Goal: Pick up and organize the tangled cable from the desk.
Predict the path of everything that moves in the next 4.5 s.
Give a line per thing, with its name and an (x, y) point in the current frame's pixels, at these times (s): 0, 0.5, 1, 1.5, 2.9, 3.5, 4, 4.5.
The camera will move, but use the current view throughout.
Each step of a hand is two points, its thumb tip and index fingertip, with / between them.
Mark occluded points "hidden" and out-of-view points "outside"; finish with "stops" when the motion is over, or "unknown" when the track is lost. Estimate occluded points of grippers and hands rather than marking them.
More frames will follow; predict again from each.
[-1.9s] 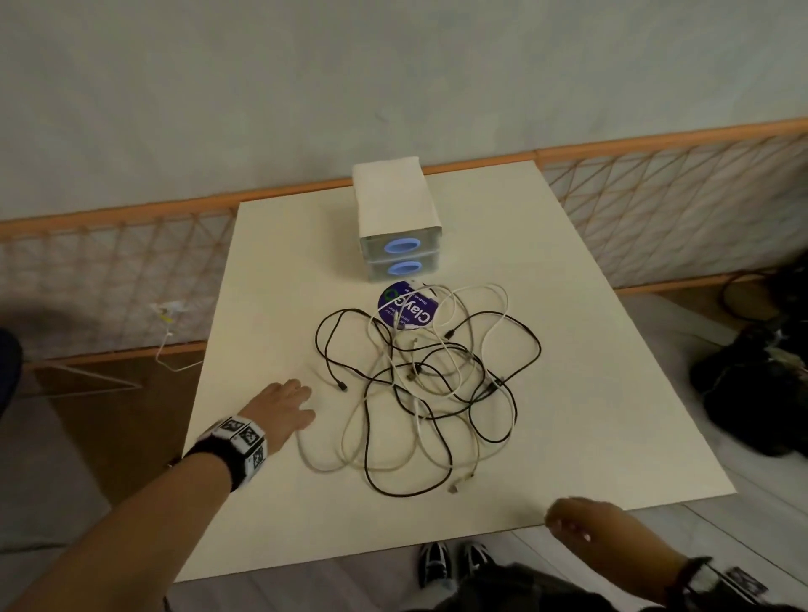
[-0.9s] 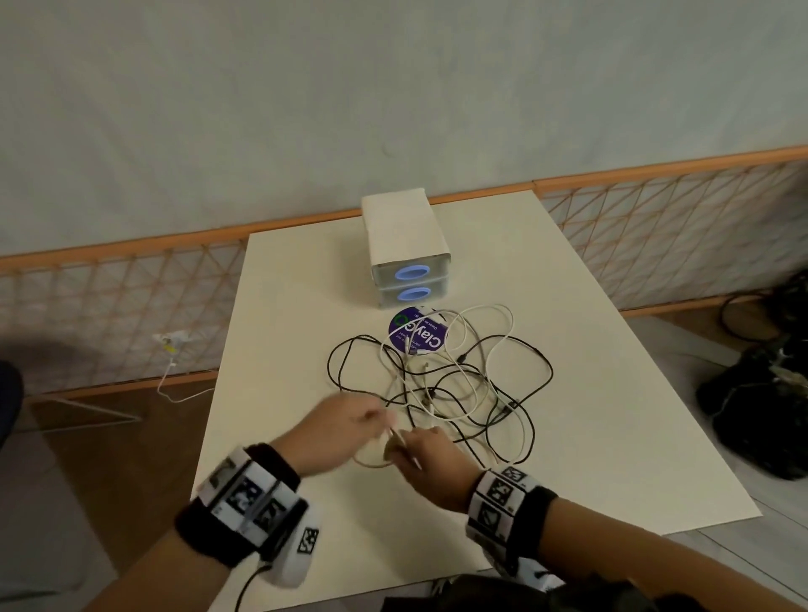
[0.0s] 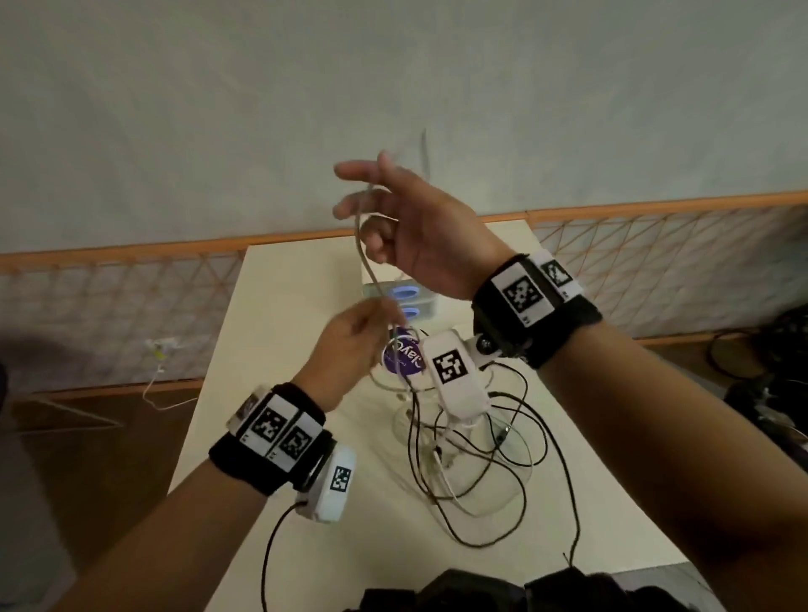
bunch of black and white cables: (454, 435) (420, 431) (440, 453) (449, 436) (443, 418) (459, 407) (471, 401) (452, 410)
left hand: (391, 302)/(404, 316) (335, 194)/(355, 224) (245, 99)/(276, 130) (276, 234)/(290, 242) (383, 280)/(388, 315) unknown
right hand: (379, 163)/(344, 179) (398, 329)/(387, 306) (410, 405)/(421, 440) (556, 240)/(546, 247) (416, 305)/(416, 299) (550, 252)/(553, 276) (526, 178)/(523, 193) (531, 363)/(542, 365)

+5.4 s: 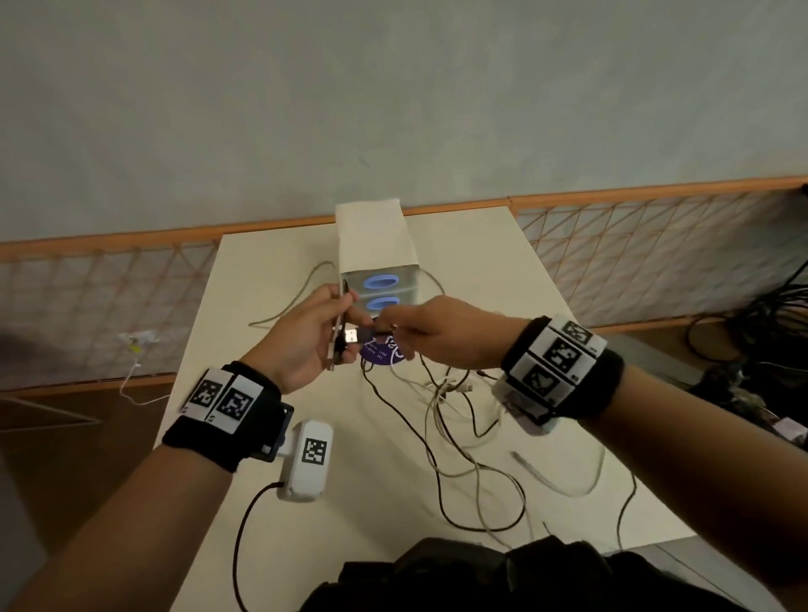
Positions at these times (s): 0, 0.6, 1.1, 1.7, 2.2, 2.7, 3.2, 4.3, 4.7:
bunch of black and white cables: (442, 404) (429, 380) (421, 345) (415, 351) (433, 334) (440, 338) (423, 315) (460, 326) (448, 344)
left hand: (349, 295)/(356, 300) (303, 239)/(294, 280) (265, 265)/(270, 270) (159, 221)/(154, 228) (168, 235)/(166, 241) (191, 255)/(193, 257) (281, 280)/(294, 279) (395, 334)/(386, 357) (328, 368)/(339, 356)
right hand: (401, 329)/(380, 335) (404, 323)/(431, 344) (469, 203)/(465, 214) (489, 355)/(492, 364) (577, 61)/(565, 122) (510, 275)/(518, 266) (422, 383)/(405, 366) (377, 355)/(398, 363) (434, 409)/(434, 423)

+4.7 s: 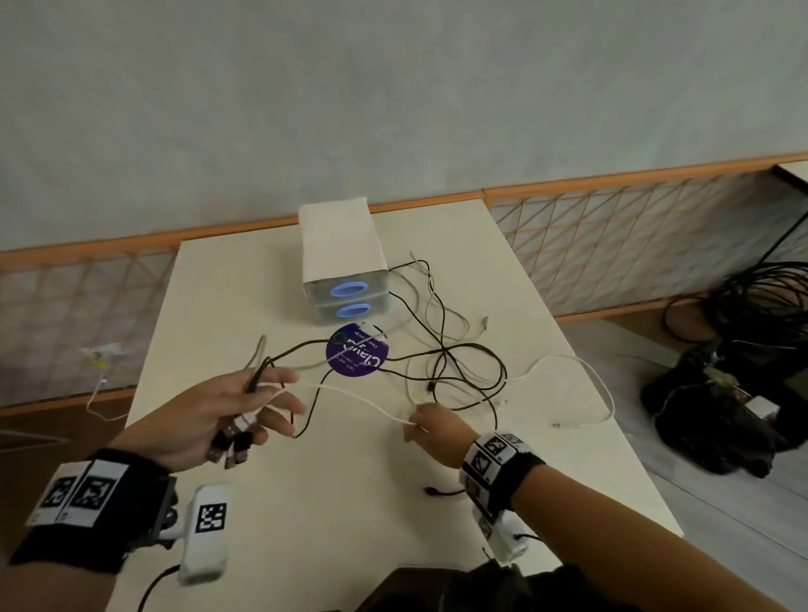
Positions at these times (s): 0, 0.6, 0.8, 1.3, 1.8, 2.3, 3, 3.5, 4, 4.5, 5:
bunch of black and white cables: (417, 360) (403, 358) (402, 363) (396, 347) (396, 358) (388, 355) (389, 353) (383, 379) (377, 358) (367, 346) (367, 366)
left hand: (275, 409)/(296, 384) (190, 261)/(212, 271) (152, 261)/(161, 268) (197, 287)/(206, 302) (201, 297)/(211, 312) (90, 302)/(99, 314) (140, 307)/(141, 319) (336, 304)/(340, 307) (237, 273)/(246, 278) (157, 260)/(175, 271) (173, 287)/(180, 297)
right hand: (407, 425)/(409, 438) (380, 450)/(383, 463) (399, 420)/(401, 429) (400, 284)/(404, 307) (418, 291)/(401, 301) (505, 337)/(513, 341) (451, 230)/(438, 239) (328, 340)/(337, 355) (417, 323)/(410, 322) (389, 324)/(408, 355) (408, 305)/(390, 309)

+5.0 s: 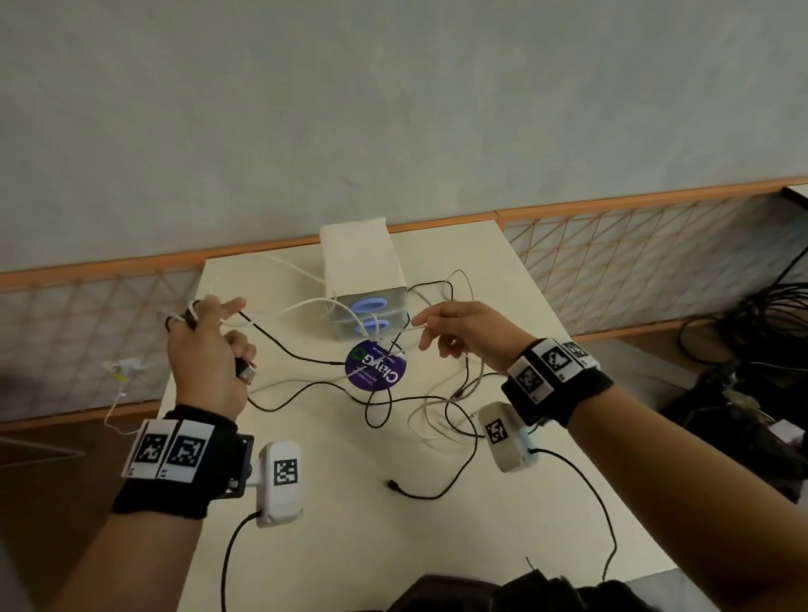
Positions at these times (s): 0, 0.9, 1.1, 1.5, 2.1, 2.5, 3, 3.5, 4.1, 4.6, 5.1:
bunch of black and white cables: (391, 379) (403, 391) (407, 396) (403, 391) (404, 394) (400, 389) (405, 392) (412, 388) (420, 387) (413, 371) (391, 364)
left hand: (214, 300)/(220, 309) (359, 357)/(370, 362) (360, 348)/(361, 358) (325, 324)/(335, 330) (348, 345)/(357, 347) (388, 356)/(379, 361) (387, 378)/(369, 385) (317, 380)/(298, 389) (181, 332)/(193, 348) (274, 330)/(286, 352) (321, 337)/(336, 360)
right hand: (431, 320)/(414, 324) (399, 339)/(381, 328) (382, 340)/(373, 336) (414, 335)/(408, 331) (402, 373)/(411, 378) (395, 306)/(395, 345) (416, 340)/(432, 354) (522, 276)/(571, 295) (756, 88)/(733, 83) (462, 439)/(460, 417) (425, 336)/(420, 352)

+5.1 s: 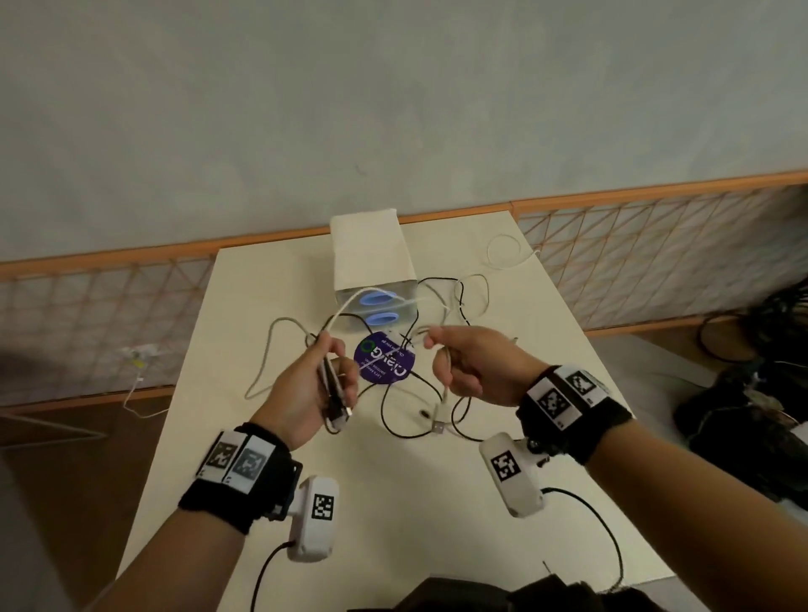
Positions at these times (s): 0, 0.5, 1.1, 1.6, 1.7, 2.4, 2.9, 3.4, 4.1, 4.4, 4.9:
bunch of black and white cables: (398, 360) (398, 365) (442, 386) (483, 260) (501, 218) (470, 285) (467, 255) (452, 301) (459, 287) (460, 297) (444, 360)
left hand: (328, 331)/(343, 354) (383, 346)/(415, 362) (408, 343)/(385, 373) (261, 292)/(257, 327) (290, 307)/(287, 341) (278, 304)/(276, 335) (282, 300)/(283, 330) (276, 292)/(279, 322) (208, 289)/(217, 312) (211, 288)/(219, 309) (211, 297)/(220, 319)
right hand: (433, 332)/(428, 348) (380, 338)/(373, 357) (450, 365)/(442, 370) (607, 237)/(622, 247) (663, 111)/(648, 154) (565, 229)/(574, 254) (533, 185)/(526, 210) (513, 257)/(517, 289) (545, 278)/(584, 314) (540, 296)/(573, 309) (608, 194)/(602, 224)

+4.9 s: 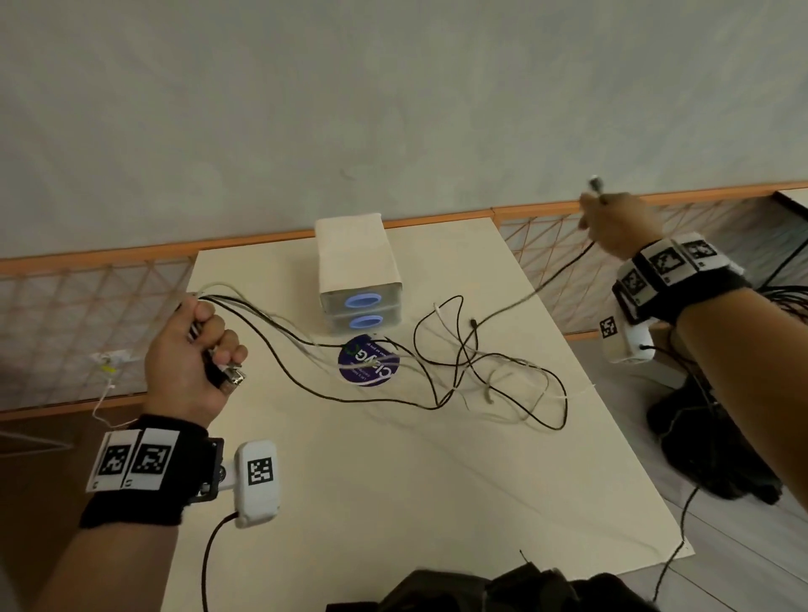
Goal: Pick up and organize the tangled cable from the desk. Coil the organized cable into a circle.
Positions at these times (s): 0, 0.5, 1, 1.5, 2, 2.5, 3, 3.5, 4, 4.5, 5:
bunch of black and white cables: (429, 360) (431, 373) (409, 324) (465, 283) (396, 306) (375, 337) (367, 250) (379, 320) (355, 298) (341, 330) (402, 325)
left hand: (195, 297)/(204, 318) (359, 306)/(356, 334) (166, 235)/(167, 269) (245, 268)/(251, 301) (391, 297)/(382, 332) (372, 395)/(376, 342) (316, 222)/(312, 270) (342, 253)/(355, 280) (386, 287)/(387, 318) (277, 224)/(302, 259) (351, 264)/(414, 343)
right hand: (584, 201)/(579, 229) (427, 337)/(419, 251) (547, 388)/(558, 390) (614, 160)/(626, 184) (379, 351)/(347, 292) (371, 296)/(402, 322) (402, 240)/(403, 277) (327, 378)/(344, 398) (339, 364)/(353, 379) (436, 384)/(450, 395) (397, 272)/(378, 250)

